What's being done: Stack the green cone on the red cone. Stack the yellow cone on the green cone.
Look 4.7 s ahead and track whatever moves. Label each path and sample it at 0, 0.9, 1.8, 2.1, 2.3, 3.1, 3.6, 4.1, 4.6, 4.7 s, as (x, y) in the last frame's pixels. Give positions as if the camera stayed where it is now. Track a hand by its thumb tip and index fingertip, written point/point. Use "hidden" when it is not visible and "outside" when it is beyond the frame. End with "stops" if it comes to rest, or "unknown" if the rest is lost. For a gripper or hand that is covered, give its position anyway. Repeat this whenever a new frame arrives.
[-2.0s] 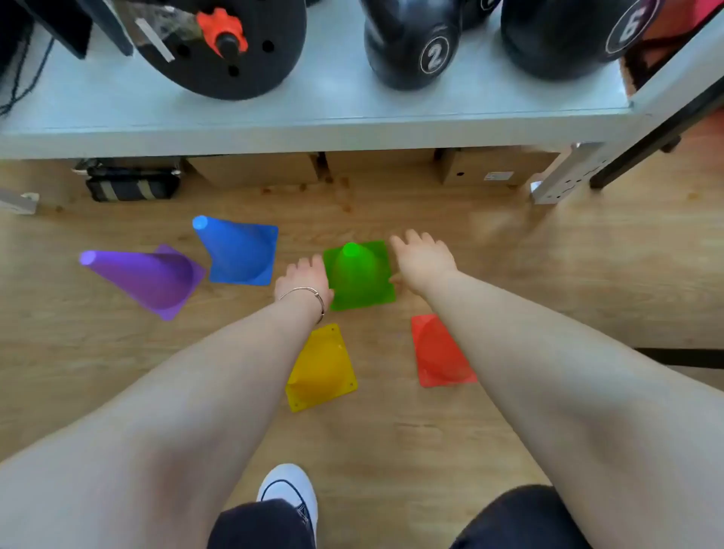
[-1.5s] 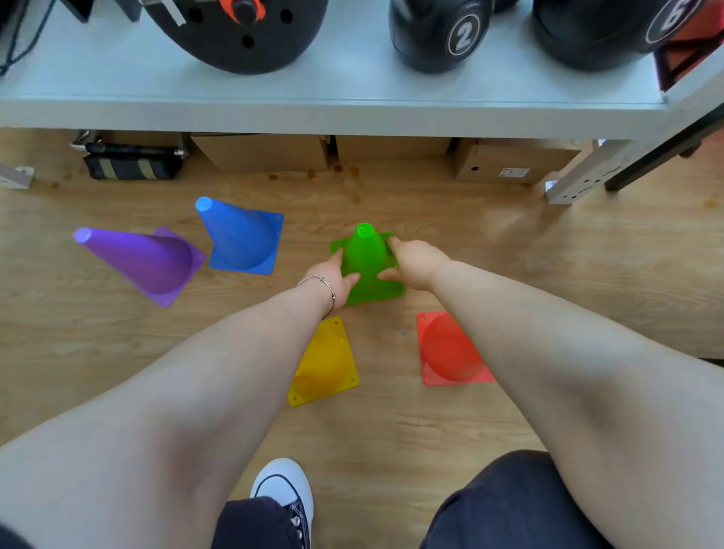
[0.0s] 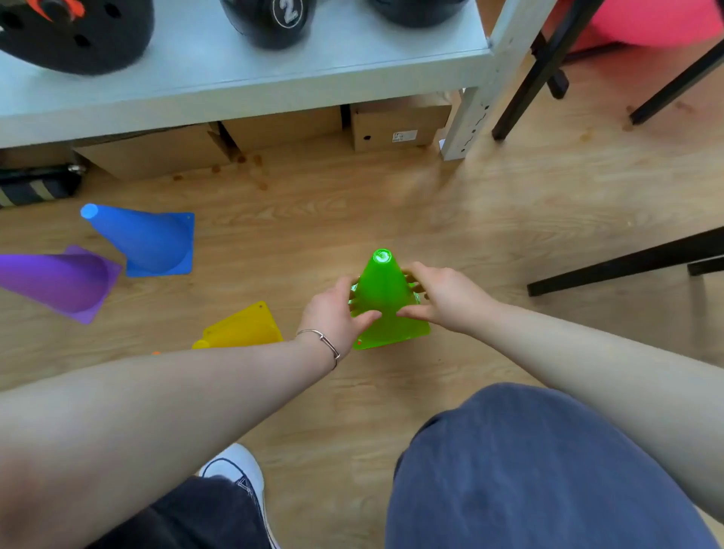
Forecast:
green cone: (385, 299) (365, 276) (347, 260) (344, 258) (341, 257) (326, 266) stops
yellow cone: (240, 329) (240, 329) (240, 329) (240, 329) (240, 329) (240, 329) (240, 329) (240, 329) (223, 343) (220, 343)
left hand: (379, 313)/(358, 283) (356, 290)/(342, 259) (341, 275)/(327, 248) (339, 274)/(324, 248) (334, 272)/(321, 247) (274, 243)/(240, 199) (167, 330)/(125, 295) (228, 372)/(205, 341) (226, 355)/(205, 332) (226, 355)/(203, 333)
right hand: (397, 317)/(400, 273) (376, 289)/(387, 258) (358, 273)/(370, 245) (354, 271)/(365, 244) (352, 269)/(363, 241) (336, 216)/(323, 157) (236, 289)/(210, 242) (266, 359)/(260, 320) (250, 343)/(244, 305) (247, 342)/(241, 305)

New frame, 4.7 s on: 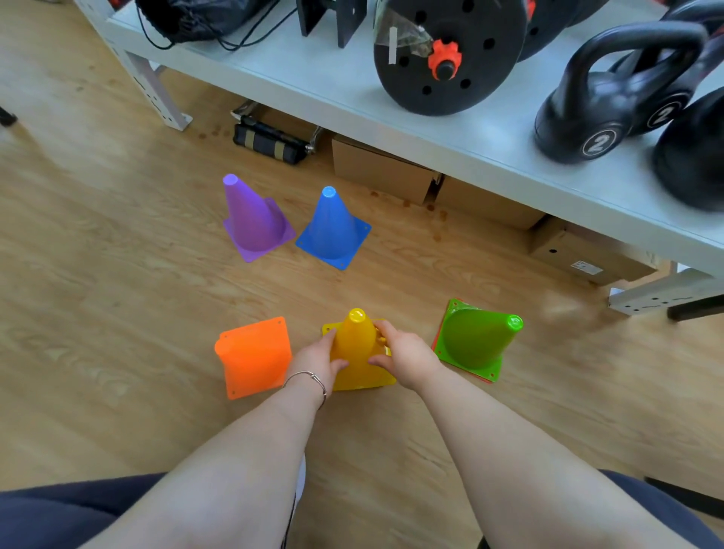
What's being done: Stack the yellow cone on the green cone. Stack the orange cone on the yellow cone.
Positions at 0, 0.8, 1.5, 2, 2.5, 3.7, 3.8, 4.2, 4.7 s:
yellow cone: (358, 350) (470, 263) (495, 326) (488, 337) (484, 336) stops
left hand: (345, 359)/(333, 327) (448, 271)/(438, 229) (478, 328)/(478, 300) (471, 342)/(470, 313) (469, 340)/(467, 313) (426, 292)/(416, 248) (405, 282)/(389, 236) (273, 262)/(249, 218) (213, 344)/(192, 305)
right hand: (370, 361)/(377, 325) (480, 282)/(493, 238) (501, 340)/(517, 312) (492, 355)/(512, 336) (488, 354)/(510, 338) (506, 288)/(531, 246) (484, 279)/(509, 231) (366, 269)/(372, 219) (290, 330)/(285, 287)

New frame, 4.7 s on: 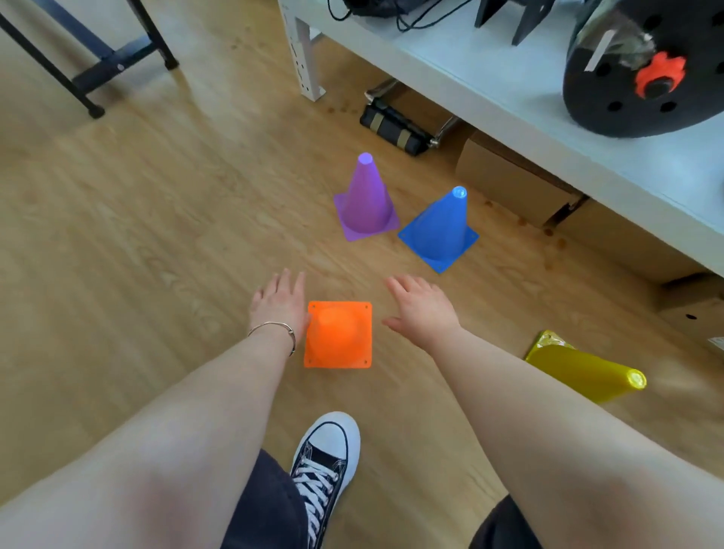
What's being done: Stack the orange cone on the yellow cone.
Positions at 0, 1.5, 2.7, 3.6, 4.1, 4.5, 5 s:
orange cone: (337, 334) (552, 292) (598, 388) (579, 382) (568, 384) stops
left hand: (308, 311)/(298, 269) (509, 307)/(507, 254) (566, 387)/(576, 352) (556, 382)/(560, 350) (582, 347)/(590, 300) (615, 290)/(638, 219) (461, 206)/(482, 156)
right hand: (384, 319)/(387, 276) (544, 324)/(566, 251) (594, 414)/(623, 377) (588, 409)/(608, 375) (657, 387)/(697, 350) outside (578, 262)/(618, 213)

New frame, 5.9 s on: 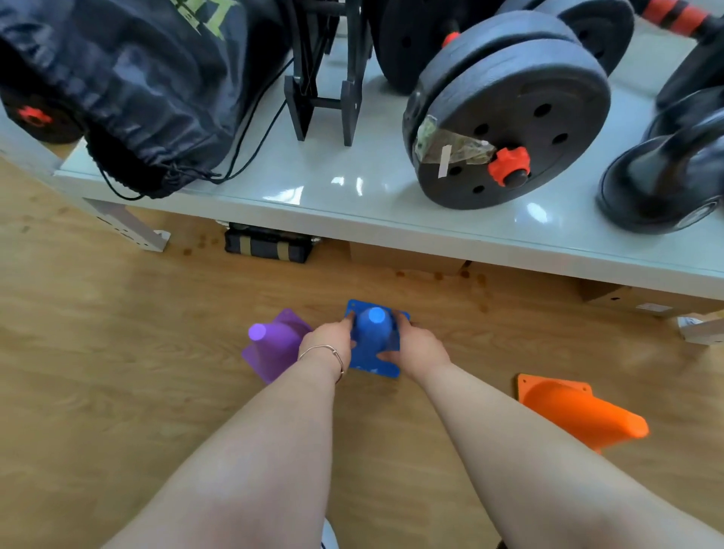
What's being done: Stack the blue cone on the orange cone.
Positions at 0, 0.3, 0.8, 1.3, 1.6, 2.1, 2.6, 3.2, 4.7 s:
blue cone: (376, 335) (384, 338) (467, 336) (592, 384) (625, 419) (580, 421) (560, 420) (553, 416) (544, 432)
left hand: (345, 340)/(350, 309) (360, 341)/(362, 311) (456, 351)/(445, 311) (591, 417)/(582, 359) (624, 449)/(620, 398) (589, 444)/(577, 401) (576, 445)/(568, 412) (575, 444)/(562, 410) (272, 400)/(232, 365)
right hand: (382, 353)/(394, 309) (394, 355)/(404, 308) (488, 365)/(495, 309) (643, 427)/(637, 348) (686, 467)/(675, 390) (629, 459)/(622, 402) (607, 456)/(603, 405) (601, 454)/(599, 406) (363, 346)/(356, 292)

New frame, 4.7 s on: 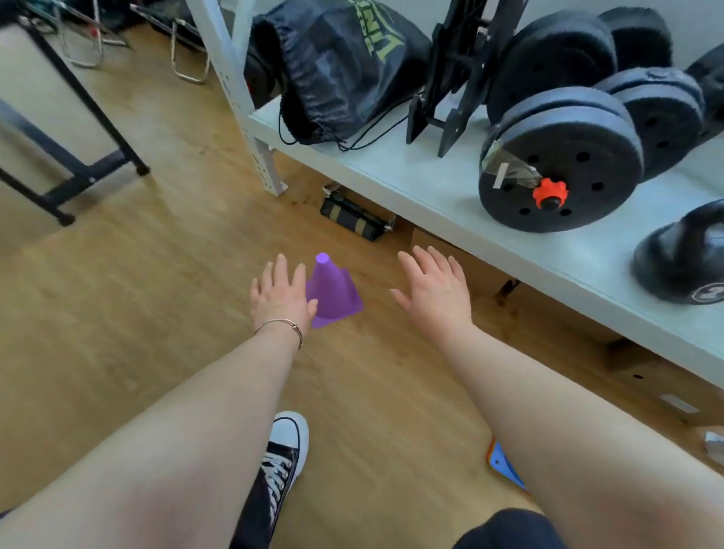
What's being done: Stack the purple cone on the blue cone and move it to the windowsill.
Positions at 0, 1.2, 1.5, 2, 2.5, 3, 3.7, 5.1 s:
purple cone: (333, 291) (333, 297) (360, 321) (404, 338) (482, 355) (561, 373) (585, 449) (542, 453)
left hand: (312, 301)/(298, 266) (322, 310)/(316, 300) (345, 331)/(340, 316) (387, 349)/(381, 319) (466, 362)/(458, 323) (543, 378)/(544, 339) (569, 450)/(575, 414) (514, 435)/(501, 408)
right hand: (390, 284)/(401, 248) (349, 309)/(343, 277) (375, 330)/(370, 299) (414, 356)/(419, 313) (491, 375)/(496, 329) (583, 394)/(584, 345) (603, 470)/(610, 425) (595, 471)/(582, 466)

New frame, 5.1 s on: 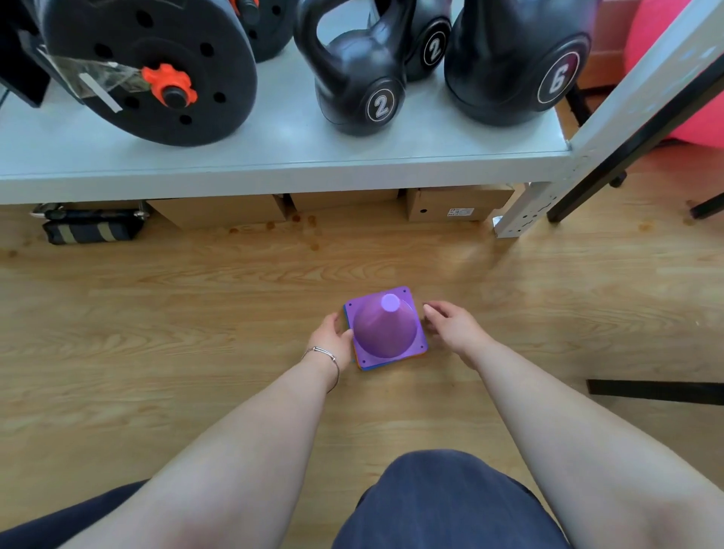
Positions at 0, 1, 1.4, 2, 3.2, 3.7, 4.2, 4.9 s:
purple cone: (386, 326) (382, 321) (421, 199) hidden hidden hidden hidden hidden
left hand: (350, 331)/(336, 314) (328, 323)/(335, 320) (238, 204)/(258, 161) unknown
right hand: (424, 312)/(419, 312) (426, 335)/(416, 319) (580, 246)/(529, 209) unknown

